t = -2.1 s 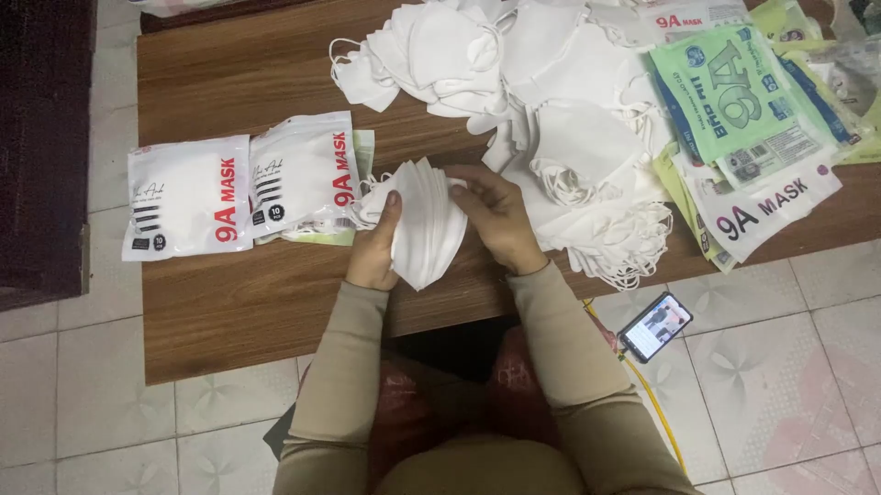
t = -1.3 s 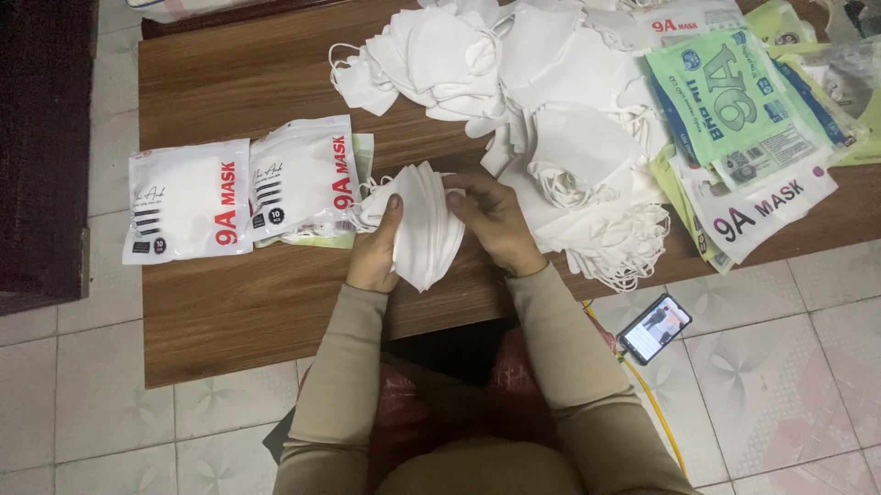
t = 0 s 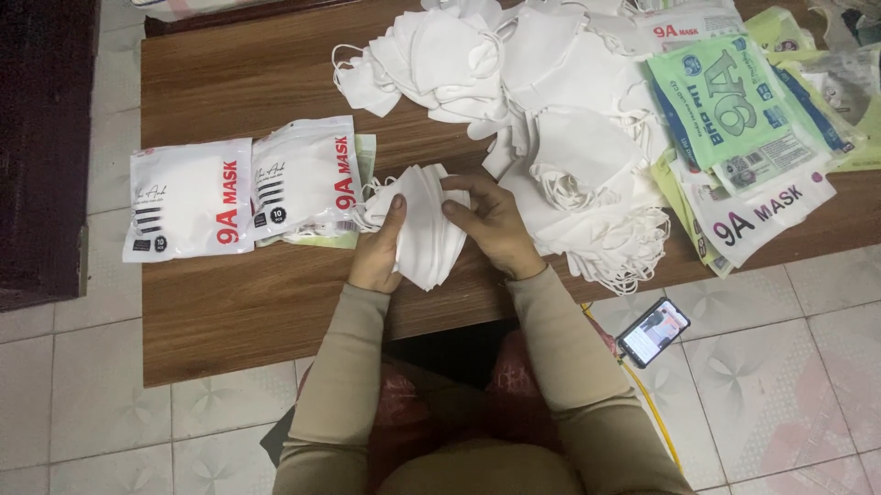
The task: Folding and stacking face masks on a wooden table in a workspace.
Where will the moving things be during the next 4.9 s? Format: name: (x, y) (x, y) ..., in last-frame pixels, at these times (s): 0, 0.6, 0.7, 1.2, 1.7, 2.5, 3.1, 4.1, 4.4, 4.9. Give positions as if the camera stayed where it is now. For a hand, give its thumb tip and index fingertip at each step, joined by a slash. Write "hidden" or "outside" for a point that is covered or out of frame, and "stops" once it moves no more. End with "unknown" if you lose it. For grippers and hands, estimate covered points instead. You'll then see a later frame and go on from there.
fanned stack of white masks: (425, 227) (427, 227) (427, 227) (427, 228) (428, 226) (427, 226) (431, 181) (239, 173) (208, 179) (429, 185)
green Bao An mask bag: (719, 99) (719, 99) (719, 99) (719, 99) (719, 99) (719, 99) (719, 99) (689, 70) (364, 186) (350, 215)
left hand: (396, 202)/(402, 194) (399, 204)/(400, 196) (398, 205)/(399, 197) (400, 203)/(402, 196) (399, 205)/(403, 198) (400, 204)/(404, 199) (400, 199)/(395, 172) (252, 191)/(254, 199) (229, 205)/(232, 200) (429, 213)/(417, 187)
right hand: (445, 204)/(441, 181) (455, 193)/(443, 179) (447, 201)/(443, 177) (450, 197)/(439, 181) (445, 203)/(439, 170) (446, 198)/(435, 180) (458, 185)/(478, 153) (698, 107)/(698, 102) (424, 272)/(414, 236) (467, 212)/(466, 197)

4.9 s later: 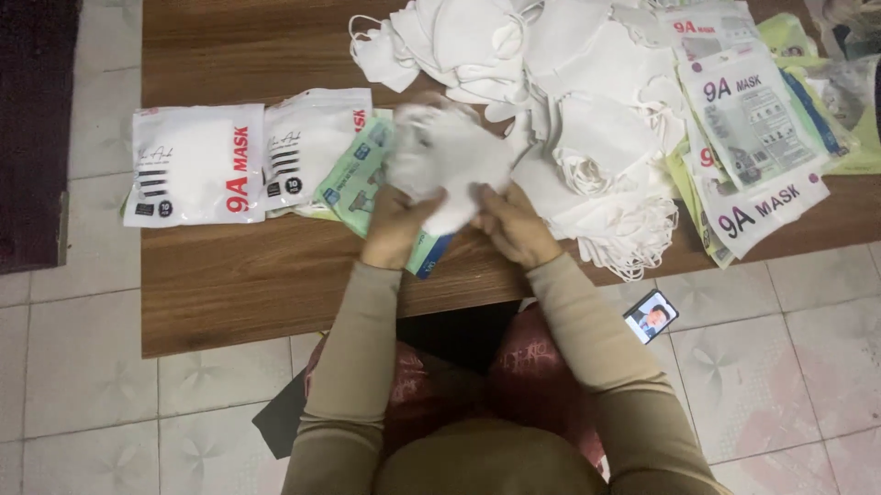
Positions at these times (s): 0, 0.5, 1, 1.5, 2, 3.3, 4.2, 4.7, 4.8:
fanned stack of white masks: (447, 162) (465, 160) (443, 197) (425, 205) (442, 207) hidden hidden hidden hidden
green Bao An mask bag: (369, 190) (365, 187) (362, 208) (355, 189) (362, 174) (431, 232) (185, 141) (197, 165) (193, 165)
left hand: (450, 190)/(436, 164) (439, 236)/(418, 205) (437, 210)/(430, 205) (410, 196)/(402, 177) (408, 188)/(403, 165) (402, 207)/(351, 152) (171, 201)/(184, 161) (212, 242)/(218, 171) (293, 228)/(267, 147)
right hand: (485, 191)/(480, 177) (468, 158)/(484, 152) (455, 187)/(448, 173) (439, 196)/(445, 180) (429, 210)/(444, 178) (515, 179)/(499, 179) (470, 181)/(455, 188) (453, 194)/(456, 188) (479, 173)/(482, 166)

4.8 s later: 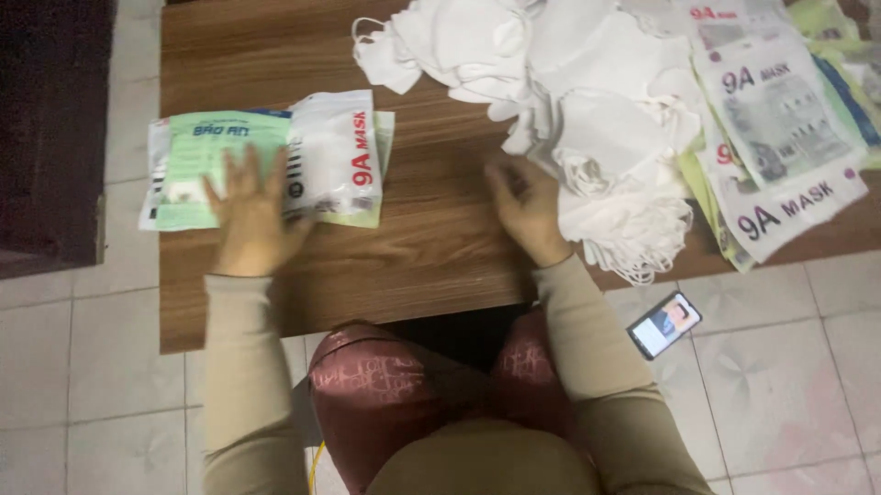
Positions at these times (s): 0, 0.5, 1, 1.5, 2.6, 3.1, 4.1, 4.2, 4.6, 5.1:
small stack of folded white masks: hidden hidden (583, 106) (453, 199) (431, 193) (461, 207) (462, 208) (464, 209) (450, 188) (451, 186)
white face mask: hidden hidden hidden hidden (505, 175) (465, 205) hidden hidden hidden hidden
white face mask: hidden hidden hidden hidden hidden hidden (611, 124) (611, 127) (519, 149) (460, 180)
left hand: (309, 226)/(284, 149) (468, 214)/(467, 181) (454, 195)/(451, 170) (428, 173)/(434, 174) (422, 178)/(422, 171) (430, 180)/(445, 184) (441, 184)/(447, 186) (440, 186)/(439, 182) (424, 176)/(426, 172) (408, 169)/(416, 165)
right hand: (485, 170)/(488, 164) (582, 142)/(626, 112) (596, 119)/(610, 108) (488, 164)/(494, 143) (497, 184)/(513, 160) (462, 213)/(475, 197) (619, 136)/(668, 110) (631, 137)/(660, 116) (562, 138)/(571, 128) (493, 155)/(494, 153)

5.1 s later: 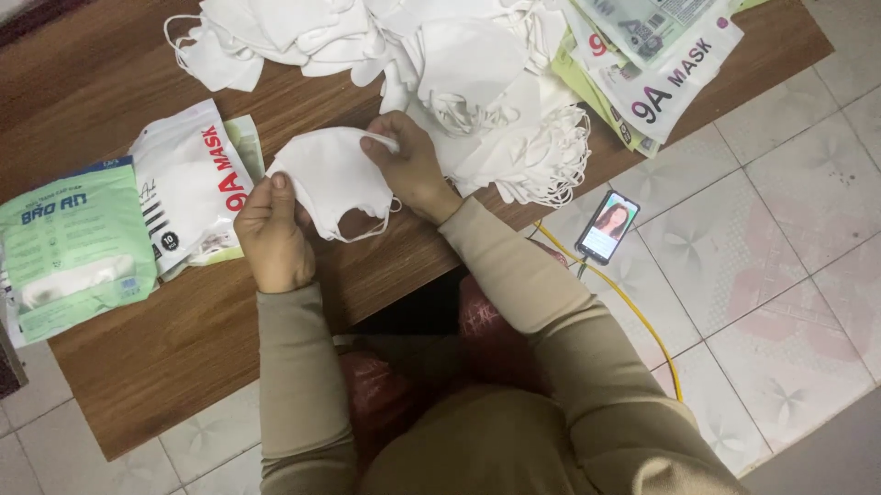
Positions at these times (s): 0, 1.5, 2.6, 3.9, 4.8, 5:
left hand: (275, 179)/(284, 171) (301, 183)/(302, 175) (301, 176)/(303, 167) (287, 179)/(294, 172) (291, 177)/(283, 165) (301, 179)/(268, 148)
right hand: (362, 134)/(364, 132) (481, 73)/(496, 33) (349, 173)/(359, 163) (357, 158)/(370, 145) (483, 78)/(523, 33) (490, 68)/(504, 36)

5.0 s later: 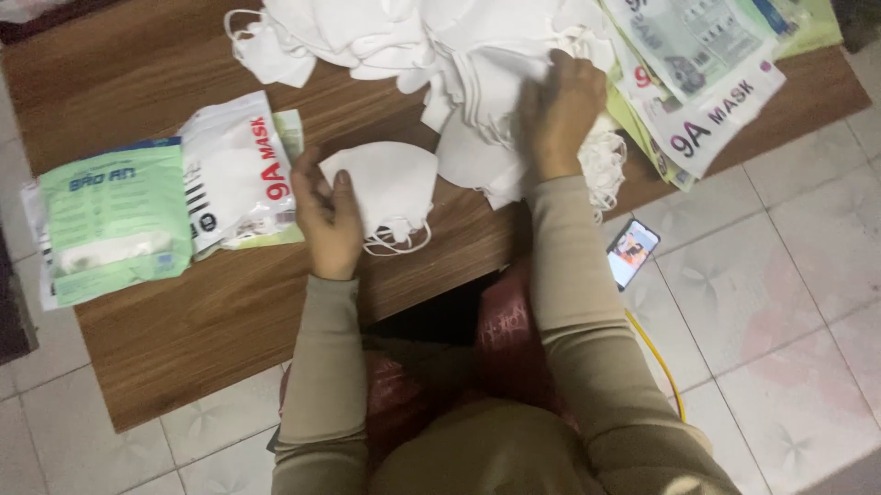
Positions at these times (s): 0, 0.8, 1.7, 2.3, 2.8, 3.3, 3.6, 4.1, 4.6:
white face mask: hidden hidden hidden hidden (518, 74) (507, 77) (454, 120) (379, 174) hidden
left hand: (343, 180)/(314, 148) (331, 172)/(337, 171) (336, 181)/(318, 152) (331, 173)/(340, 167) (340, 179)/(339, 167) (343, 181)/(343, 169) (338, 180)/(342, 175) (338, 175)/(342, 171) (340, 183)/(326, 171)
right hand: (531, 85)/(549, 55) (397, 151)/(405, 146) (525, 87)/(544, 55) (404, 147)/(415, 134) (449, 98)/(463, 80) (525, 86)/(551, 42) (491, 89)/(498, 82) (403, 141)/(411, 135) (513, 93)/(545, 49)

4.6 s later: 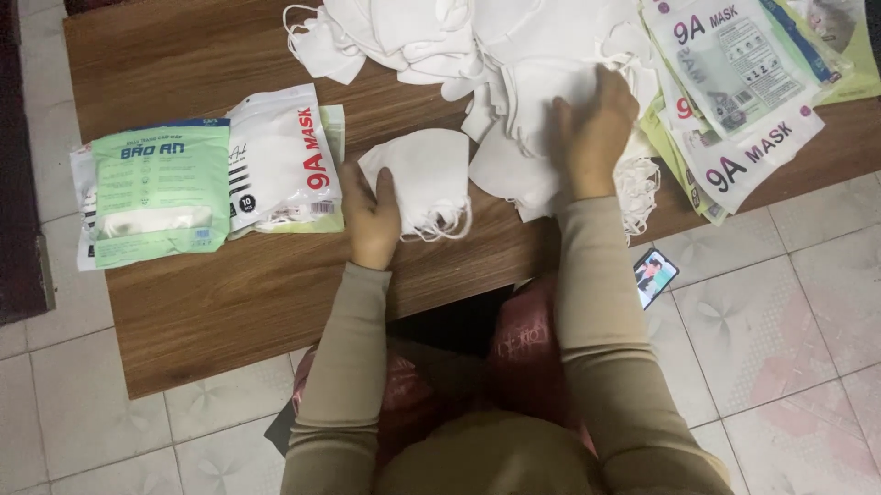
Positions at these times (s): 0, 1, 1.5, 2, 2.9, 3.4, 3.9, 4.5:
small stack of folded white masks: (420, 179) (425, 183) (436, 188) (431, 183) (431, 180) (431, 185) (433, 203) (432, 193)
white face mask: hidden (555, 79) (547, 85) (508, 93) (430, 170) hidden hidden hidden
white face mask: hidden hidden hidden hidden (555, 87) (547, 88) (433, 148) (430, 177)
left hand: (385, 174)/(373, 160) (382, 165)/(391, 165) (411, 171)/(409, 167) (395, 165)/(399, 166) (394, 167)/(402, 164) (408, 178)/(416, 162) (401, 159)/(395, 161) (409, 174)/(409, 154)
right hand: (562, 105)/(599, 66) (439, 155)/(443, 147) (558, 97)/(613, 47) (551, 85)/(564, 72) (473, 122)/(480, 108) (583, 90)/(608, 52) (460, 132)/(472, 108) (428, 155)/(435, 132)

